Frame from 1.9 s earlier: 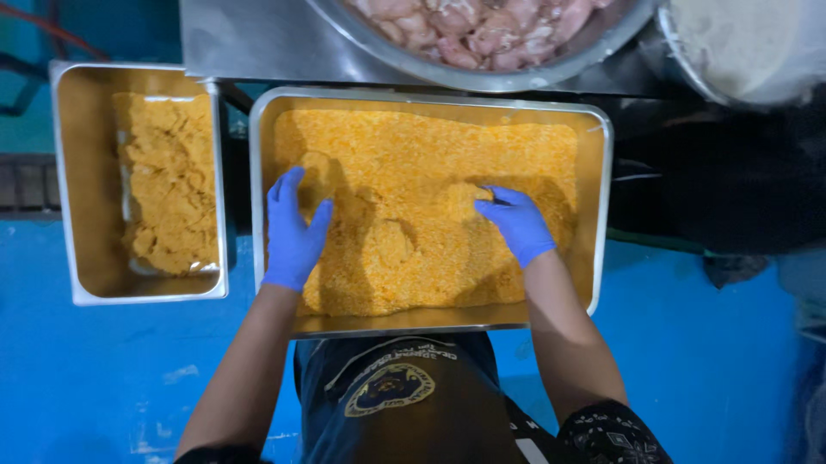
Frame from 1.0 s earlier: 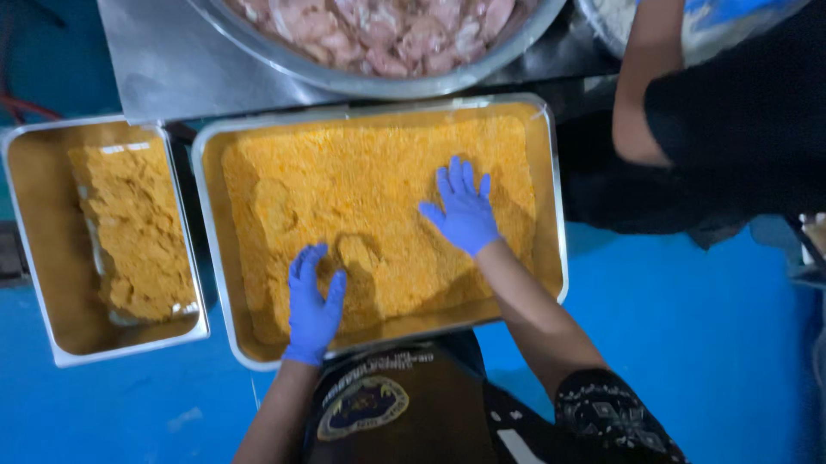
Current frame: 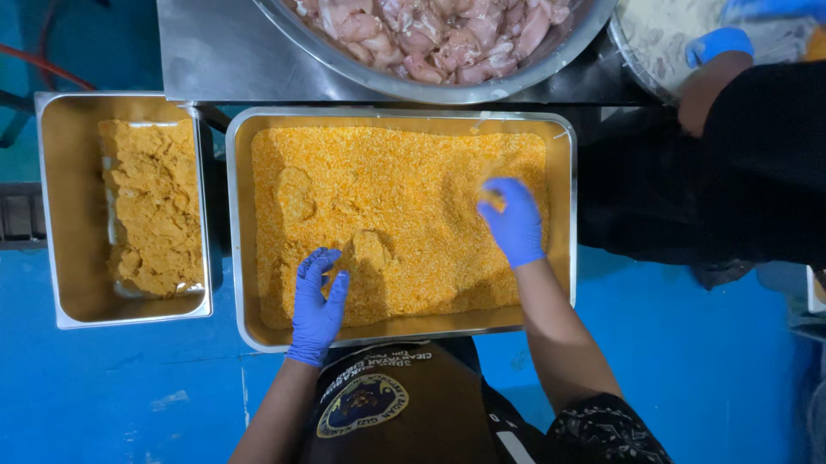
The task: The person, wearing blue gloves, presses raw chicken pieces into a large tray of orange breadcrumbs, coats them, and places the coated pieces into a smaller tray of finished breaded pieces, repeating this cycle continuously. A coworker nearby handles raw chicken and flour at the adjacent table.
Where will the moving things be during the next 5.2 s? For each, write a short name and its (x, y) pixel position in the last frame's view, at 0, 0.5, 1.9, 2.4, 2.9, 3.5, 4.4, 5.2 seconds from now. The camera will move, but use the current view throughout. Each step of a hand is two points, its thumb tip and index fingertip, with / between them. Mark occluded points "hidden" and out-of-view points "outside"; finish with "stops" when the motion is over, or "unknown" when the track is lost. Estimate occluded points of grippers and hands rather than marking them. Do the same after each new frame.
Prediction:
breaded chicken piece: (492, 196) hidden (516, 180) (435, 189) (84, 248) hidden hidden hidden
breaded chicken piece: (370, 250) (370, 250) (370, 250) (370, 250) (370, 250) (370, 250) (370, 250) (393, 221)
left hand: (346, 278)/(337, 257) (351, 278)/(344, 257) (328, 281)/(323, 263) (307, 297)/(308, 282) (170, 338)/(184, 319) (141, 349)/(149, 331) (364, 268)/(345, 229) (339, 268)/(334, 252)
right hand: (479, 209)/(487, 190) (440, 230)/(450, 208) (516, 199)/(524, 187) (452, 186)/(453, 169) (72, 247)/(79, 233) (97, 247)/(107, 219) (408, 227)/(415, 228) (326, 239)/(323, 195)

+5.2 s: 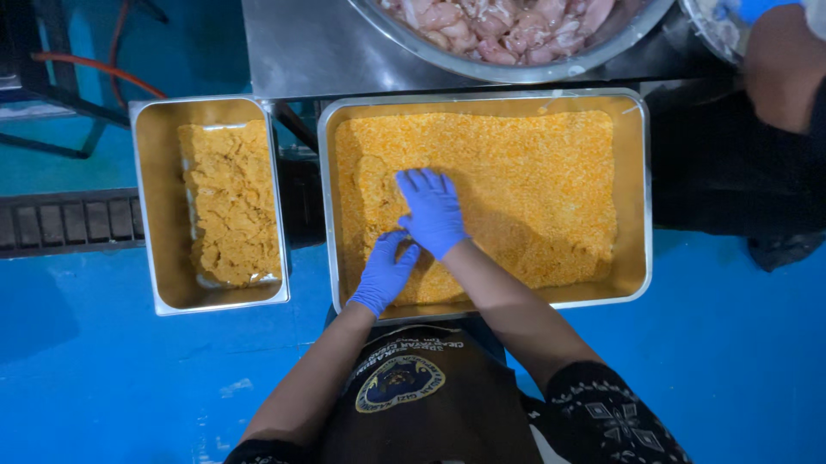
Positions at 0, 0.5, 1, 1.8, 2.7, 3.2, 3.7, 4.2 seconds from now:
breaded chicken piece: (467, 200) (482, 181) (505, 175) (538, 166) (487, 191) (459, 205) (488, 186) (417, 183)
left hand: (417, 248)/(410, 234) (407, 259)/(402, 240) (412, 262)/(406, 242) (411, 266)/(405, 247) (413, 266)/(405, 247) (410, 267)/(399, 245) (412, 277)/(404, 252) (414, 298)/(417, 276)
right hand: (405, 221)/(404, 179) (485, 187)/(486, 168) (469, 196)/(503, 156) (519, 179)/(541, 165) (439, 230)/(464, 193) (475, 226)/(481, 198) (500, 187)/(507, 177) (440, 182)/(434, 175)

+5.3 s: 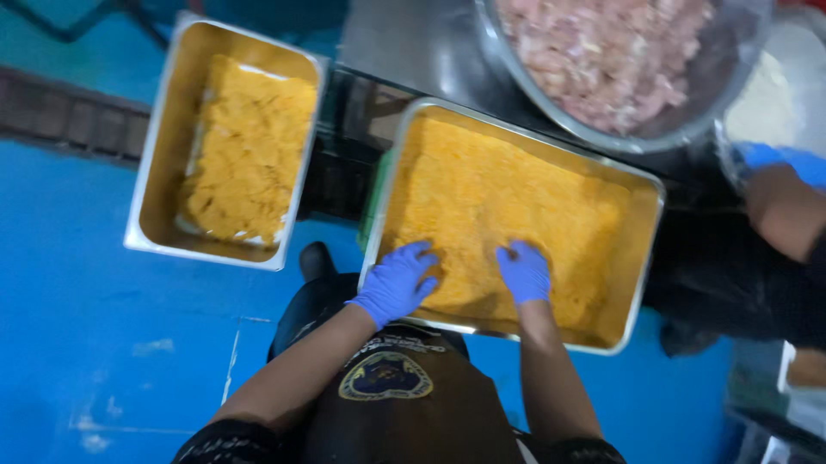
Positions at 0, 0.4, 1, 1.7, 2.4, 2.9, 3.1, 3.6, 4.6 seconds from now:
breaded chicken piece: hidden hidden (513, 224) hidden hidden (516, 210) (536, 223) (530, 218) (327, 149)
left hand: (432, 284)/(434, 258) (431, 282)/(435, 255) (434, 281)/(437, 260) (446, 292)/(452, 271) (439, 286)/(443, 268) (437, 285)/(441, 267) (437, 284)/(441, 266) (436, 284)/(441, 266) (331, 284)/(332, 266)
right hand: (496, 248)/(509, 248) (417, 206)/(419, 166) (540, 230)/(551, 229) (497, 229)/(535, 208) (525, 246)/(537, 209) (528, 222)/(538, 209) (558, 226)/(565, 216) (526, 234)/(547, 226) (323, 147)/(316, 135)

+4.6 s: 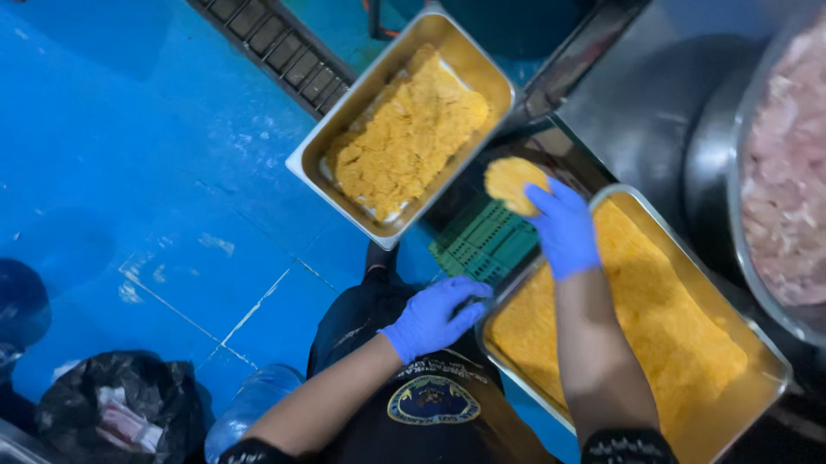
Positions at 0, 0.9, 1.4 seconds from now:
left hand: (481, 310)/(486, 294) (412, 291)/(417, 274) (568, 324)/(576, 275)
right hand: (530, 188)/(522, 171) (418, 138)/(427, 128) (645, 361)/(665, 370)

